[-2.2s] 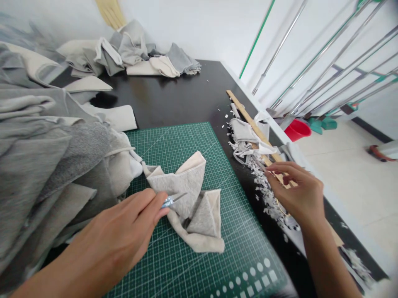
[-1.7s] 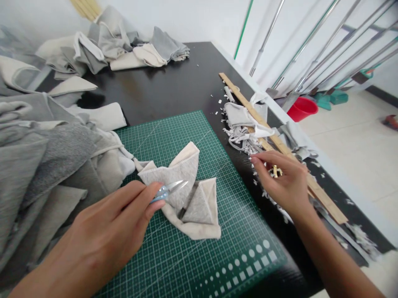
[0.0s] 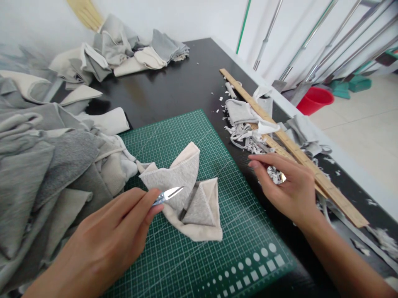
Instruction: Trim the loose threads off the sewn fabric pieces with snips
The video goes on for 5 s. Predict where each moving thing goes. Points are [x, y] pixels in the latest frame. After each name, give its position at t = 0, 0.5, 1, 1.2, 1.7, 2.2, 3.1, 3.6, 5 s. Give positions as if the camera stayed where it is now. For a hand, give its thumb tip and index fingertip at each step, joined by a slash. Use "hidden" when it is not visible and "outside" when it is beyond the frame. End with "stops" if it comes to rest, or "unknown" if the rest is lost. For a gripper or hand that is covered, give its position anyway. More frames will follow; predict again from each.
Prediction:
blue-handled thread snips: [164, 197] [169, 198] [165, 199] [170, 203] [165, 199] [164, 204] [165, 202] [167, 200] [165, 203]
left hand: [159, 209]/[164, 192] [163, 216]/[168, 195] [163, 213]/[167, 195] [163, 216]/[168, 196] [164, 215]/[167, 196] [161, 217]/[167, 199] [161, 219]/[166, 199] [162, 216]/[167, 196] [159, 218]/[166, 197]
right hand: [254, 164]/[249, 160] [255, 163]/[251, 157] [258, 163]/[254, 156] [258, 163]/[254, 156] [257, 164]/[254, 155] [258, 164]/[254, 155] [257, 164]/[253, 156] [258, 165]/[254, 156] [260, 164]/[257, 152]

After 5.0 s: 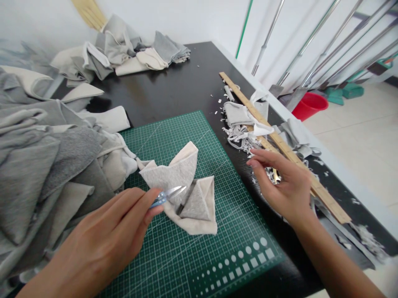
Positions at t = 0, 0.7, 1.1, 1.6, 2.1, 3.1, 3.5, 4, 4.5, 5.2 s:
blue-handled thread snips: [164, 197] [161, 196] [160, 196] [161, 195] [163, 195] [159, 195] [159, 197] [160, 197] [166, 209] [164, 205]
right hand: [253, 163]/[250, 152] [254, 163]/[251, 152] [255, 163]/[253, 151] [255, 163]/[253, 149] stops

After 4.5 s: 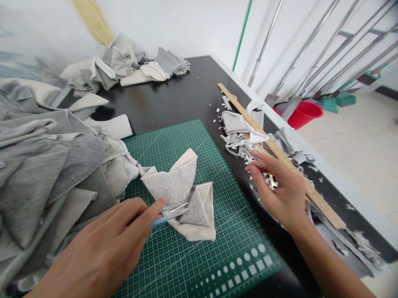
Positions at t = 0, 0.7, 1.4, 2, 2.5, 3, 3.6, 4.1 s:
blue-handled thread snips: [167, 214] [164, 210] [159, 201] [161, 200] [159, 202] [164, 206] [158, 201] [161, 204]
left hand: [149, 222]/[165, 204] [156, 222]/[162, 201] [155, 212]/[160, 200] [157, 214]/[161, 200] [155, 215]/[164, 202] [157, 217]/[163, 199] [155, 212]/[159, 200] [152, 219]/[162, 205]
right hand: [251, 168]/[251, 154] [251, 168]/[250, 154] [252, 168]/[252, 153] [253, 168]/[253, 152] [252, 168]/[255, 150] [253, 168]/[256, 150] stops

